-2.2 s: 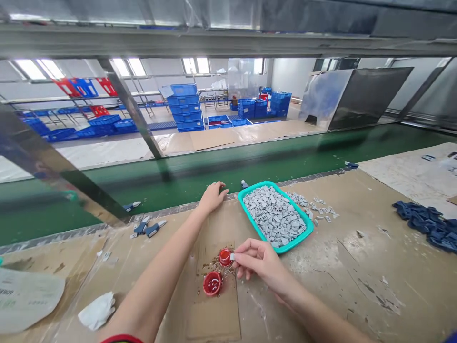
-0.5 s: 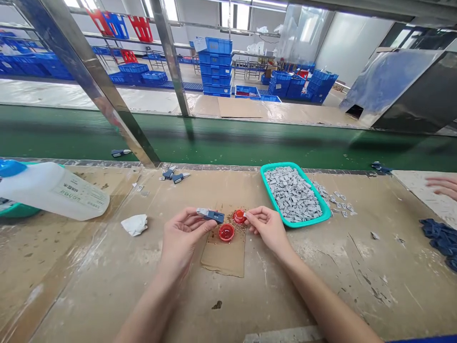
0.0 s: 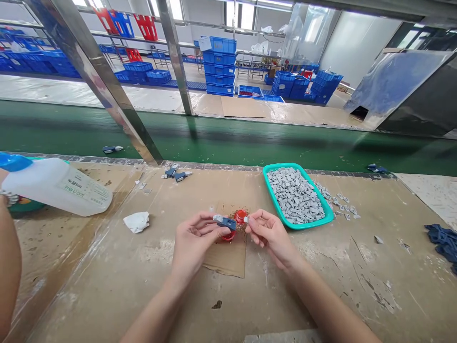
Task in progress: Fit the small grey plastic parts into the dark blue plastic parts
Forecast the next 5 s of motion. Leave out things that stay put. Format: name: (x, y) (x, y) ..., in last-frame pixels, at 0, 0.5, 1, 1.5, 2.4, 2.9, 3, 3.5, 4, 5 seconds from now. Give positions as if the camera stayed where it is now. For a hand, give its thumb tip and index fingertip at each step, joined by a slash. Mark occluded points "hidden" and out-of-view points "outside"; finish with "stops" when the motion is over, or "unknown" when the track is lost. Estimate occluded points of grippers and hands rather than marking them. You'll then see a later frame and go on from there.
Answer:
dark blue plastic part with grey tip: (225, 222) (235, 232) (234, 233) (235, 234) (219, 151) (215, 150) (218, 150) (197, 151) stops
small grey plastic piece: (246, 219) (240, 233) (245, 235) (252, 237) hidden hidden hidden hidden hidden hidden
small grey plastic piece: hidden hidden hidden hidden hidden hidden hidden (256, 206) (245, 212) (254, 207)
left hand: (230, 229)/(220, 219) (236, 235)/(230, 231) (242, 240)/(234, 235) (245, 240)/(242, 238) (221, 155)/(228, 146) (217, 153)/(220, 139) (219, 153)/(223, 141) (222, 153)/(225, 144) (221, 156)/(225, 147) (231, 152)/(233, 148)
right hand: (249, 218)/(249, 223) (240, 230)/(243, 228) (249, 235)/(247, 236) (259, 239)/(256, 235) (281, 201)/(279, 202) (295, 202)/(282, 190) (297, 199)/(282, 191) (262, 209)/(255, 209) (247, 210)/(248, 215) (259, 206)/(254, 203)

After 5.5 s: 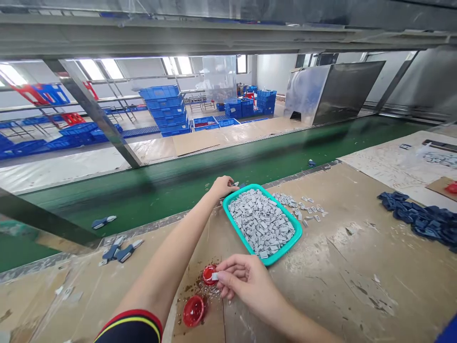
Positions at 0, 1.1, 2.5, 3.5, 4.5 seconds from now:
dark blue plastic part with grey tip: (233, 184) (201, 304) hidden (14, 277) (14, 277)
small grey plastic piece: (215, 276) (209, 305) hidden hidden hidden
dark blue plastic part with grey tip: hidden (176, 234) (176, 234) (172, 255) (126, 328)
left hand: (240, 186)/(234, 183) (204, 317)/(199, 302) (171, 206)/(170, 195) (177, 249)/(183, 234) (157, 321)/(153, 291)
right hand: (214, 273)/(215, 274) (208, 304)/(216, 301) (261, 232)/(259, 239) (251, 225)/(245, 223) (208, 293)/(214, 287)

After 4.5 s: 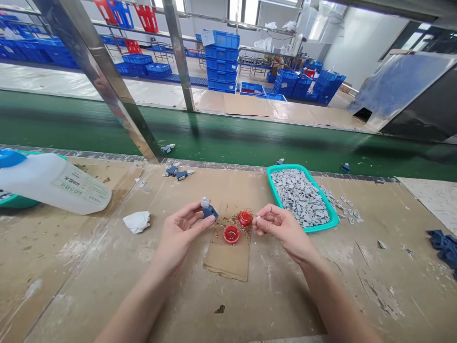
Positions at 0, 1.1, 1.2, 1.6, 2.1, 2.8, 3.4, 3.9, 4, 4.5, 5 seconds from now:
dark blue plastic part with grey tip: (208, 209) (220, 225) (223, 228) (229, 234) (216, 181) (195, 149) stops
small grey plastic piece: (257, 219) (246, 222) (242, 227) (236, 237) hidden hidden hidden hidden hidden hidden hidden
dark blue plastic part with grey tip: (281, 162) (281, 162) (281, 162) (281, 162) (281, 162) (225, 154) (212, 197) (215, 209) (216, 210) (235, 224) (238, 226)
small grey plastic piece: hidden hidden hidden hidden hidden hidden (254, 215) (248, 215) (249, 215) (242, 226) (244, 228)
left hand: (213, 219)/(208, 201) (227, 231)/(221, 221) (230, 234)/(225, 224) (234, 241)/(233, 227) (220, 187)/(220, 167) (225, 156)/(223, 147) (217, 199)/(212, 189) (223, 214)/(212, 206) (225, 216)/(215, 207) (242, 231)/(232, 222) (244, 237)/(239, 223)
right hand: (257, 219)/(257, 218) (247, 221)/(249, 227) (243, 225)/(245, 232) (234, 236)/(243, 236) (290, 193)/(288, 193) (296, 193)/(288, 180) (256, 215)/(255, 217) (250, 213)/(252, 218) (251, 213)/(253, 218) (245, 223)/(247, 229) (246, 224)/(242, 225)

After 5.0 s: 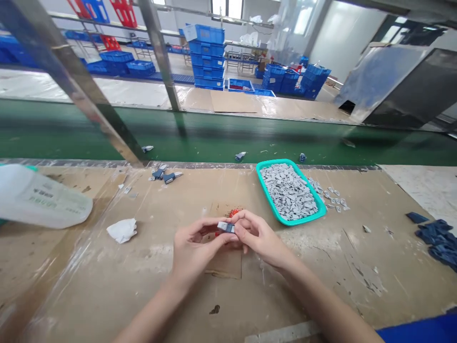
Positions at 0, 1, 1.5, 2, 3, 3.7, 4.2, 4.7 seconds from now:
dark blue plastic part with grey tip: (226, 227) (197, 148) (197, 148) (197, 148) (197, 148) (197, 148) hidden hidden
dark blue plastic part with grey tip: (240, 155) (224, 152) (207, 189) (206, 204) (227, 223) (213, 163) (191, 155) (165, 144)
small grey plastic piece: hidden hidden (253, 207) (240, 216) (236, 223) hidden hidden hidden
dark blue plastic part with grey tip: (302, 157) (302, 157) (302, 157) (302, 157) (302, 157) (302, 157) (227, 148) (233, 174)
left hand: (234, 237)/(227, 224) (226, 155)/(224, 151) (208, 195)/(204, 186) (212, 209)/(204, 201) (236, 229)/(227, 219) (212, 173)/(212, 155) (222, 149)/(219, 140) (226, 176)/(222, 169)
right hand: (234, 225)/(231, 225) (279, 186)/(277, 187) (261, 210)/(248, 205) (242, 214)/(243, 217) (238, 221)/(242, 226) (284, 194)/(282, 192) (285, 187)/(282, 190) (253, 206)/(254, 208)

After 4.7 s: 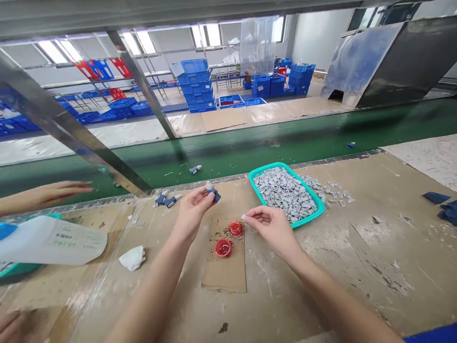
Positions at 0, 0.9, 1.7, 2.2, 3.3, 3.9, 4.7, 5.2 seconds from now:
dark blue plastic part with grey tip: (213, 192) (212, 222) (225, 232) (213, 187) (170, 171) stops
small grey plastic piece: (243, 217) (235, 224) (236, 235) hidden hidden hidden hidden hidden
small grey plastic piece: hidden hidden hidden hidden hidden hidden (247, 217) (238, 228)
left hand: (215, 193)/(214, 186) (216, 225)/(212, 215) (236, 242)/(233, 224) (209, 196)/(218, 181) (209, 177)/(209, 168) (208, 173)/(210, 165) (203, 177)/(206, 177) (204, 176)/(199, 174)
right hand: (243, 218)/(246, 219) (235, 224)/(240, 228) (232, 239)/(241, 230) (278, 200)/(280, 201) (256, 232)/(250, 238) (251, 220)/(250, 219) (251, 219)/(246, 219) (240, 225)/(238, 225)

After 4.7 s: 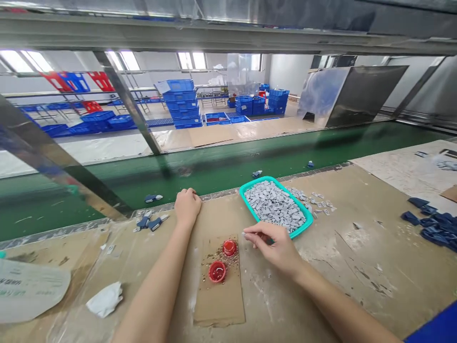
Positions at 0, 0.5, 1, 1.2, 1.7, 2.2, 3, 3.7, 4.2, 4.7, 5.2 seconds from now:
dark blue plastic part with grey tip: (257, 173) (257, 173) (257, 173) (257, 173) (226, 177) (228, 194) (229, 255) (224, 240) (206, 184) (196, 179) (196, 179)
small grey plastic piece: (244, 233) (235, 246) (233, 244) (232, 245) (236, 240) (248, 229) (240, 252) hidden hidden hidden hidden
dark blue plastic part with grey tip: (311, 164) (311, 164) (311, 164) (311, 164) (311, 164) (311, 164) (311, 164) (311, 164) (311, 164) (243, 175) (215, 194)
left hand: (194, 195)/(197, 194) (195, 193)/(189, 191) (196, 195)/(193, 190) (196, 193)/(195, 189) (222, 181)/(220, 177) (219, 199)/(218, 193) (237, 256)/(232, 254) (232, 245)/(222, 224) (213, 191)/(205, 167) (232, 176)/(227, 167) (214, 193)/(213, 189)
right hand: (249, 235)/(244, 236) (238, 244)/(235, 244) (233, 243)/(236, 246) (231, 244)/(234, 247) (238, 235)/(239, 242) (250, 229)/(248, 231) (242, 252)/(245, 253) (260, 224)/(257, 226) (278, 213)/(277, 220) (268, 212)/(262, 212) (249, 238)/(247, 240)

